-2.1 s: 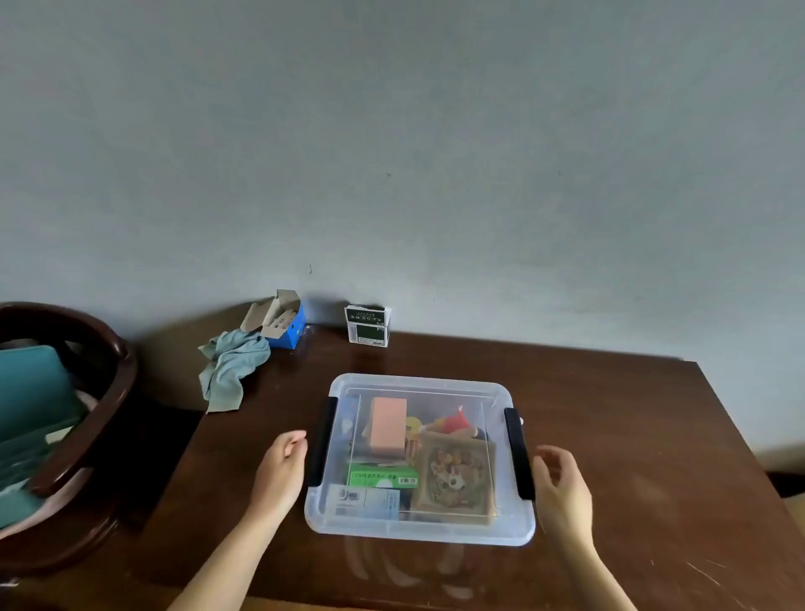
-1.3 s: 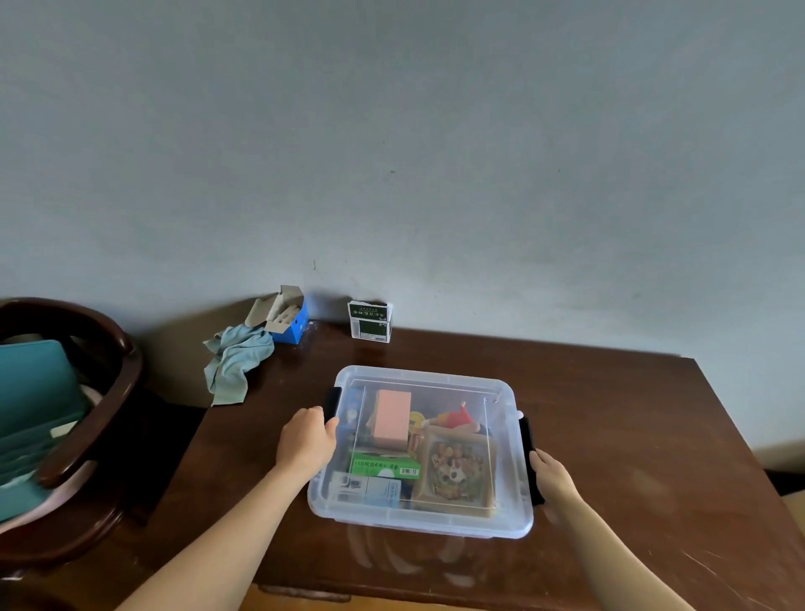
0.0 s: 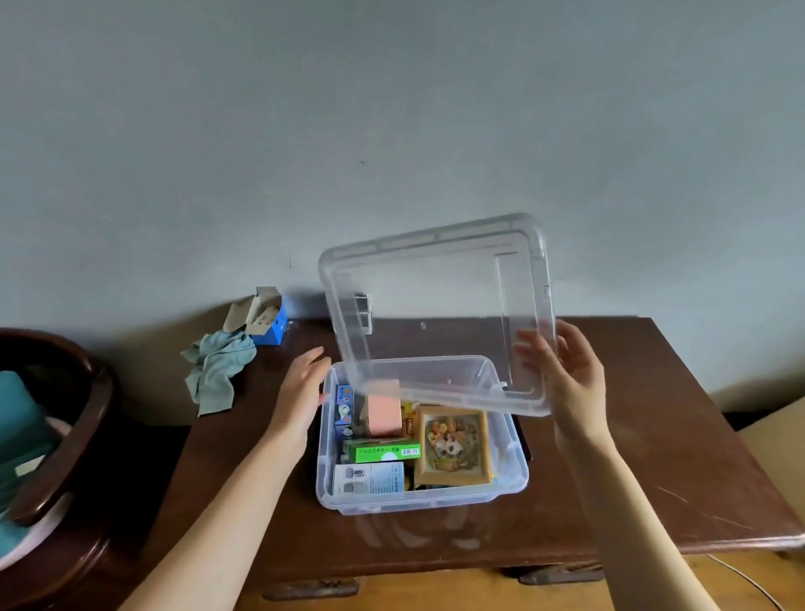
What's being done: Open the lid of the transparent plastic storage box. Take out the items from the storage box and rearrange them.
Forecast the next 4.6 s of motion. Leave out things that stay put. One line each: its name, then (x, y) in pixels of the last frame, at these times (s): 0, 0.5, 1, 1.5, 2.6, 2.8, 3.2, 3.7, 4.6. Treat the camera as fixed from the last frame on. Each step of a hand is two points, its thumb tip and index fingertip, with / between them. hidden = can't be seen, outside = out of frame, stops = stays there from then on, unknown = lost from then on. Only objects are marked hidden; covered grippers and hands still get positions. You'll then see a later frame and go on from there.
clear plastic lid: (438, 315) (503, 359) (605, 403) (599, 450) stops
small clear bottle with white cap: (506, 388) (506, 388) (506, 388) (506, 388) (506, 388) (506, 388) (502, 388) (514, 343) (475, 363)
left hand: (325, 359)/(325, 346) (460, 354)/(462, 343) (579, 419)/(569, 398) (565, 483)/(548, 462) (521, 392)/(534, 391) (442, 392)/(459, 390) (397, 392)/(411, 392) (429, 376)/(440, 379) (435, 399)/(448, 377)
right hand: (532, 335)/(533, 326) (544, 416)/(535, 404) (674, 443)/(672, 441) (674, 476)/(673, 469) (566, 394)/(555, 391) (531, 386)/(522, 385) (502, 387)/(498, 385) (517, 337)/(516, 339) (470, 362)/(478, 362)

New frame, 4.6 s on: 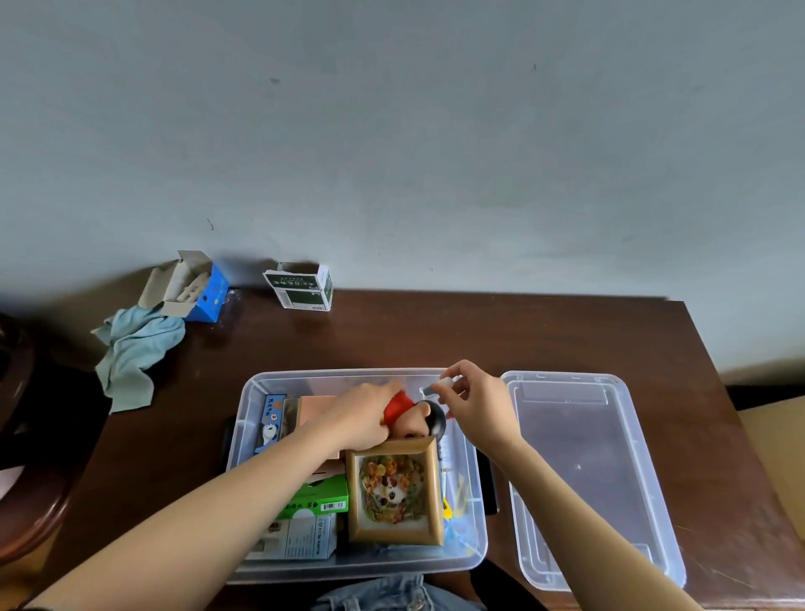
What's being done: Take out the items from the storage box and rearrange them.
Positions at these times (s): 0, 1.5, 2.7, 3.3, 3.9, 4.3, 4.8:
small clear bottle with white cap: (438, 387) hidden (431, 409) stops
cartoon boy doll in red shirt: (409, 413) (365, 465) (383, 456) (380, 460) (380, 448) (397, 455) (422, 501)
left hand: (386, 420)/(408, 390) (376, 417)/(392, 413) (422, 409)/(427, 416) (420, 412)/(428, 410) (370, 455)/(393, 409) (408, 493)/(395, 441) (430, 515)/(424, 478)
right hand: (432, 384)/(443, 385) (439, 401)/(426, 404) (422, 429)/(423, 413) (419, 421)/(421, 407) (409, 429)/(404, 420) (422, 416)/(412, 422) (419, 442)/(408, 449)

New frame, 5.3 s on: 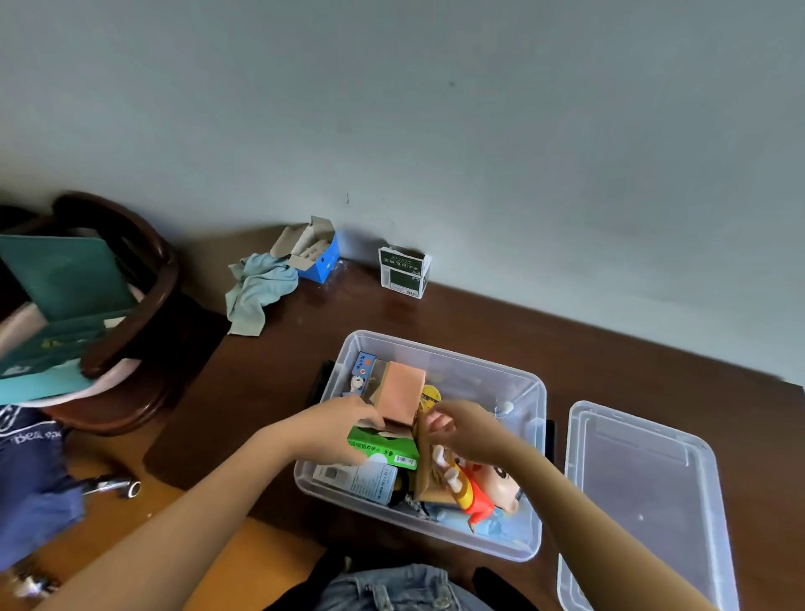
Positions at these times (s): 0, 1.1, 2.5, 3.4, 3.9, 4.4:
green and white carton: (384, 445) (462, 389) (476, 381) (477, 396) stops
left hand: (367, 454)/(387, 424) (451, 369)/(462, 346) (454, 377)/(456, 362) (452, 404)/(460, 383) (460, 381)/(469, 360) (459, 377)/(461, 360)
right hand: (429, 434)/(422, 424) (480, 395)/(465, 392) (502, 382)/(500, 368) (508, 413)/(506, 408) (524, 427)/(509, 403) (516, 403)/(508, 395)

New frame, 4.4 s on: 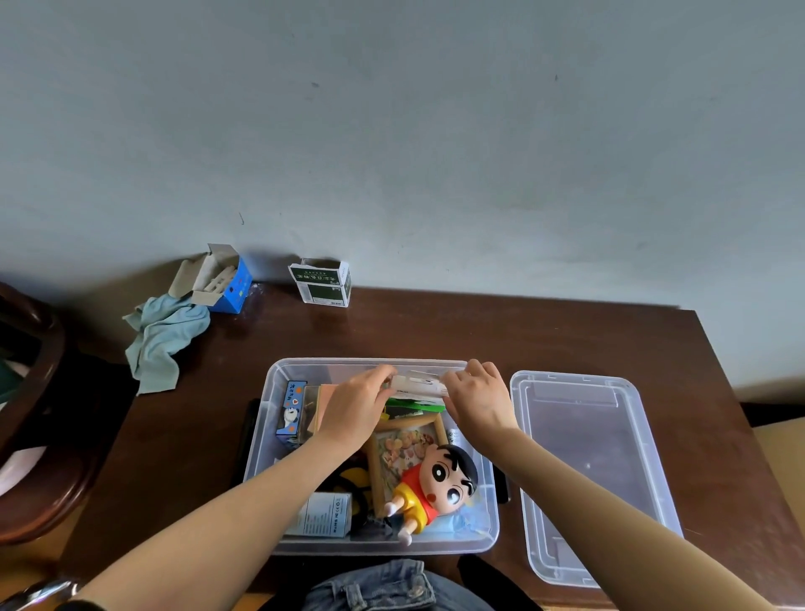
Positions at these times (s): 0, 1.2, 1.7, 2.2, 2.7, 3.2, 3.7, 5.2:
cartoon boy doll in red shirt: (431, 488) (431, 488) (431, 488) (404, 455) (339, 466) (306, 465) (281, 454) (281, 454)
wooden picture frame: (404, 454) (404, 454) (404, 454) (412, 483) (406, 462) (404, 461) (411, 466) (433, 515)
left hand: (396, 384)/(395, 365) (385, 387)/(378, 391) (388, 381)/(392, 366) (403, 485)/(416, 413) (332, 491)/(357, 426) (327, 483)/(334, 421) (347, 409)/(351, 397) (390, 439)/(403, 430)
right hand: (457, 394)/(448, 388) (465, 401)/(457, 396) (448, 409)/(427, 401) (442, 424)/(427, 420) (442, 446)/(437, 427) (429, 441)/(444, 403) (431, 441)/(432, 417) (382, 479)/(392, 471)

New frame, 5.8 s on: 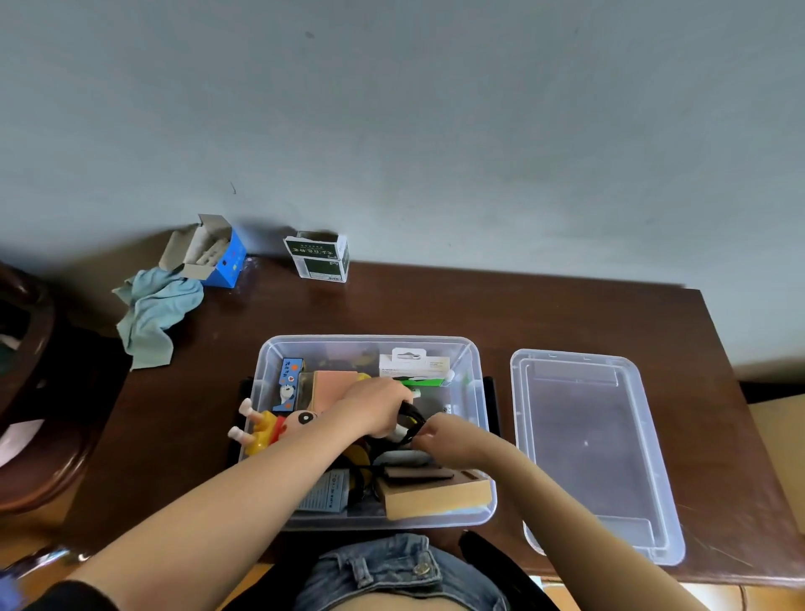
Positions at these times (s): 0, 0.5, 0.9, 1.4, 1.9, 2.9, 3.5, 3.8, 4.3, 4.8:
yellow utility knife: hidden (434, 444) (424, 434) (447, 456) hidden hidden hidden (419, 434) (421, 424) (426, 444)
coiled black cable: (407, 422) (406, 445) (415, 447) (420, 434) (407, 427) (409, 425) (407, 436) (400, 458) stops
left hand: (390, 420)/(400, 418) (375, 440)/(402, 435) (398, 438)/(387, 454) (420, 414)/(407, 433) (413, 395)/(406, 415) (418, 398)/(422, 409) (417, 407)/(397, 426) (400, 440)/(390, 442) (396, 438)/(391, 440) (396, 436)/(398, 412)
right hand: (418, 440)/(430, 461) (425, 398)/(417, 391) (422, 396)/(419, 400) (440, 391)/(432, 392) (438, 441)/(433, 437) (428, 428)/(433, 401) (441, 451)/(440, 461) (439, 443)/(437, 428) (445, 411)/(435, 415) (428, 419)/(428, 422)

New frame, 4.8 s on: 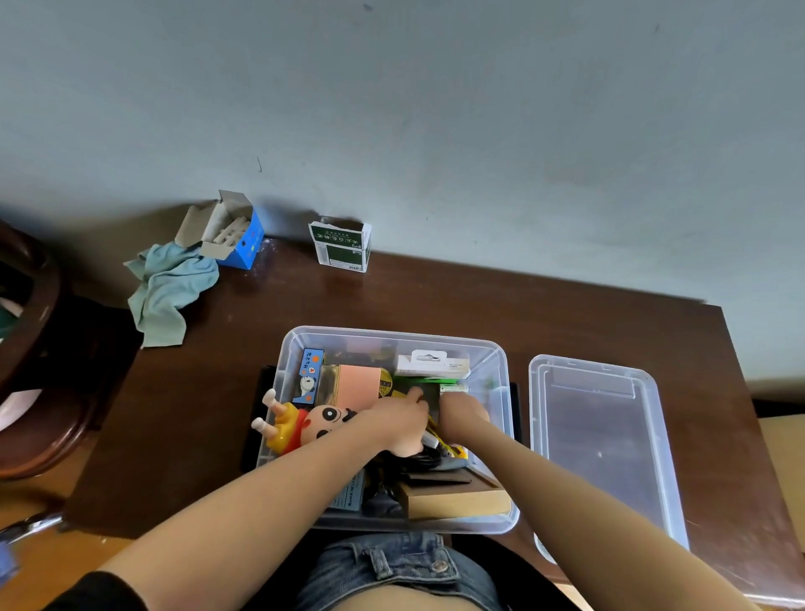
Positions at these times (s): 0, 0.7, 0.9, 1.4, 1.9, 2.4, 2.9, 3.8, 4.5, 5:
yellow utility knife: (443, 445) (427, 451) (427, 450) (430, 453) (431, 453) (430, 453) (430, 453) (416, 452) stops
left hand: (415, 435)/(416, 410) (396, 436)/(421, 438) (395, 434)/(418, 440) (394, 436)/(426, 444) (394, 438)/(415, 443) (393, 441)/(412, 447) (394, 438)/(417, 445) (386, 432)/(403, 450) (391, 430)/(417, 447) (391, 431)/(418, 445)
right hand: (446, 419)/(445, 422) (448, 433)/(445, 423) (460, 426)/(451, 420) (465, 419)/(457, 412) (457, 436)/(451, 433) (457, 429)/(451, 423) (460, 426)/(452, 414) (452, 435)/(446, 425) (433, 448)/(441, 447) (447, 413)/(444, 409)

